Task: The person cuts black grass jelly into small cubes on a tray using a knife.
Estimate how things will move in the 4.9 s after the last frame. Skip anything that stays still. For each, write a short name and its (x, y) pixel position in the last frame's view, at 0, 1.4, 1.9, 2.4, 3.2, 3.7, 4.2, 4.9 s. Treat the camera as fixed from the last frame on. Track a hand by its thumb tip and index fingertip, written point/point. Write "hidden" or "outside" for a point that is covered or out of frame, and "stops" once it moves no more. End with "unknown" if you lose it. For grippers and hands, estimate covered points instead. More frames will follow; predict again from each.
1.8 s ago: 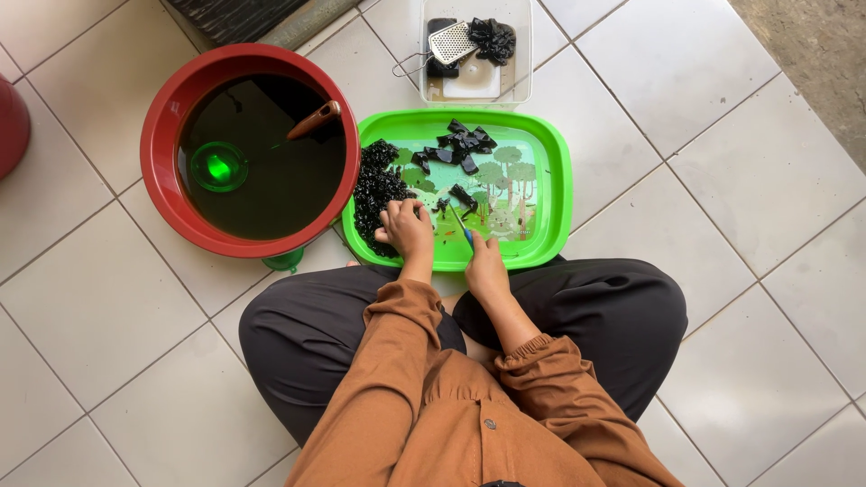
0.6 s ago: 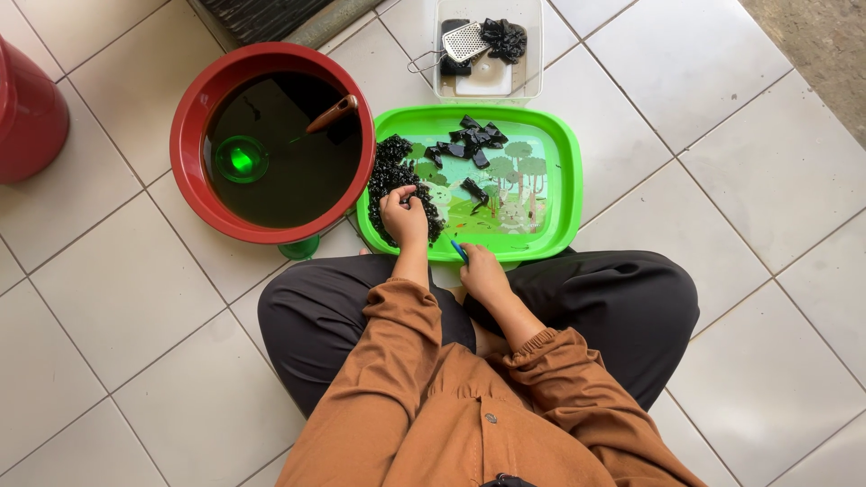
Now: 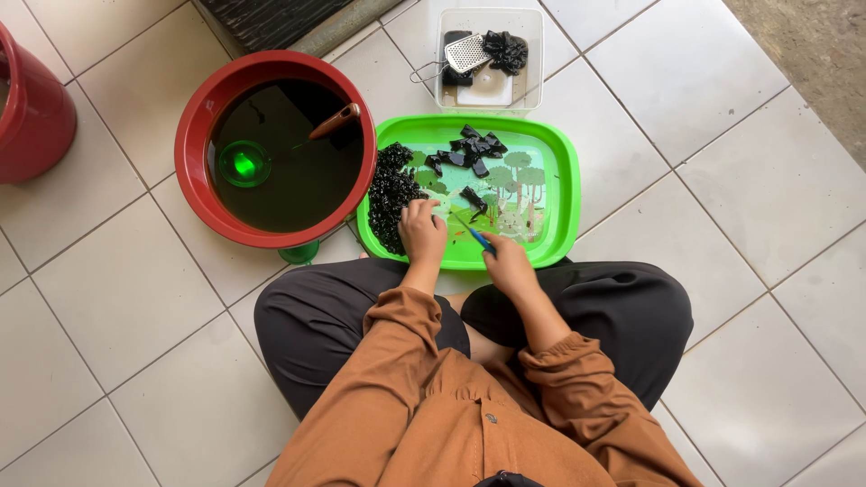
blue-handled knife: (472, 231) (517, 210) (505, 216) (500, 220) (492, 219) (490, 212) (485, 215) (480, 222)
black grass jelly strip: hidden (477, 201) (441, 211) (436, 213) (446, 205) (452, 210) stops
left hand: (433, 219)/(438, 206) (470, 201)/(471, 196) (449, 212)/(452, 209) (444, 213)/(443, 195) (446, 215)/(439, 181) (451, 230)/(458, 221) (452, 220)/(448, 217) (455, 220)/(448, 218)
right hand: (486, 252)/(480, 232) (533, 224)/(525, 210) (523, 233)/(515, 218) (519, 235)/(511, 220) (515, 234)/(500, 218) (514, 228)/(499, 211) (500, 215)/(495, 217) (494, 226)/(490, 224)

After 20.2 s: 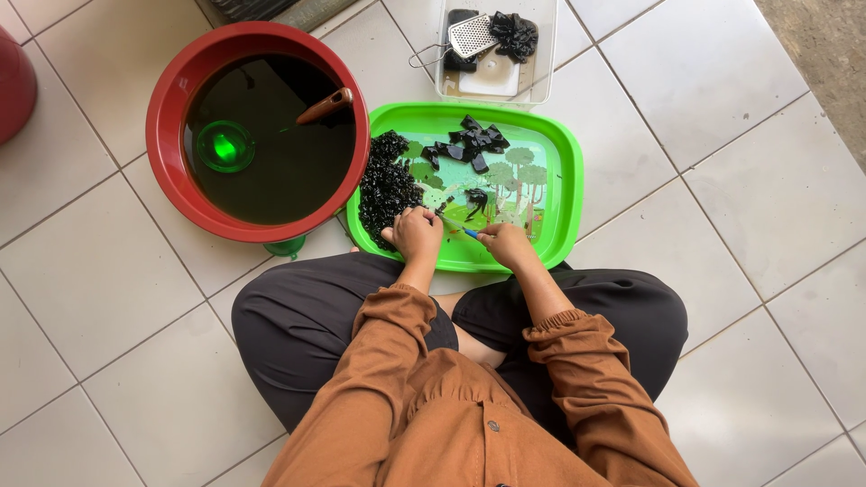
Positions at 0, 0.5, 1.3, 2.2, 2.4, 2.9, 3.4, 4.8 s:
blue-handled knife: (464, 230) (462, 229) (463, 229) (478, 219) (479, 216) (467, 240) (522, 213) (468, 219)
black grass jelly strip: hidden hidden hidden hidden hidden hidden (478, 196) (441, 203)
left hand: (434, 221)/(431, 221) (433, 222)/(430, 219) (435, 221)/(429, 219) (428, 223)/(424, 216) (430, 223)/(426, 212) (443, 209)/(446, 192) (478, 211)/(478, 205) (443, 209)/(438, 208)
right hand: (479, 235)/(478, 234) (476, 234)/(474, 232) (477, 234)/(476, 233) (490, 227)/(490, 229) (490, 230)/(490, 228) (484, 243)/(480, 245) (542, 225)/(533, 223) (482, 229)/(478, 227)

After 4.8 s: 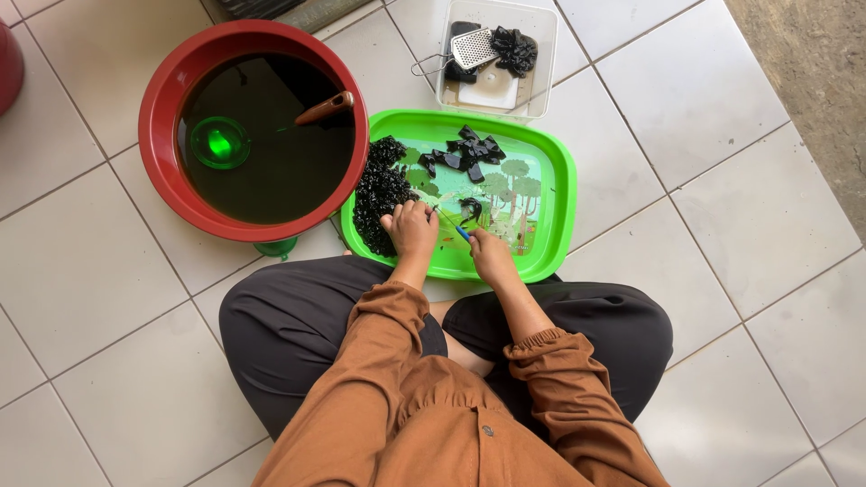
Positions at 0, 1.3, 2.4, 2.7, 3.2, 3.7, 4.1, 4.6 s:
blue-handled knife: (457, 227) (459, 238) (450, 235) (452, 236) (450, 236) (458, 238) (450, 239) (500, 249)
black grass jelly strip: (432, 210) (431, 211) (427, 212) (427, 212) (426, 213) (417, 213) (412, 210) hidden
left hand: (433, 215)/(428, 214) (430, 216)/(426, 213) (425, 219)/(423, 216) (425, 219)/(423, 216) (425, 220)/(421, 216) (419, 214)/(418, 211) (413, 209)/(417, 201) (465, 210)/(472, 195)
right hand: (471, 237)/(466, 235) (474, 248)/(469, 247) (465, 245)/(461, 244) (465, 246)/(462, 246) (463, 246)/(459, 244) (473, 251)/(468, 249) (463, 253)/(459, 250) (519, 258)/(515, 257)

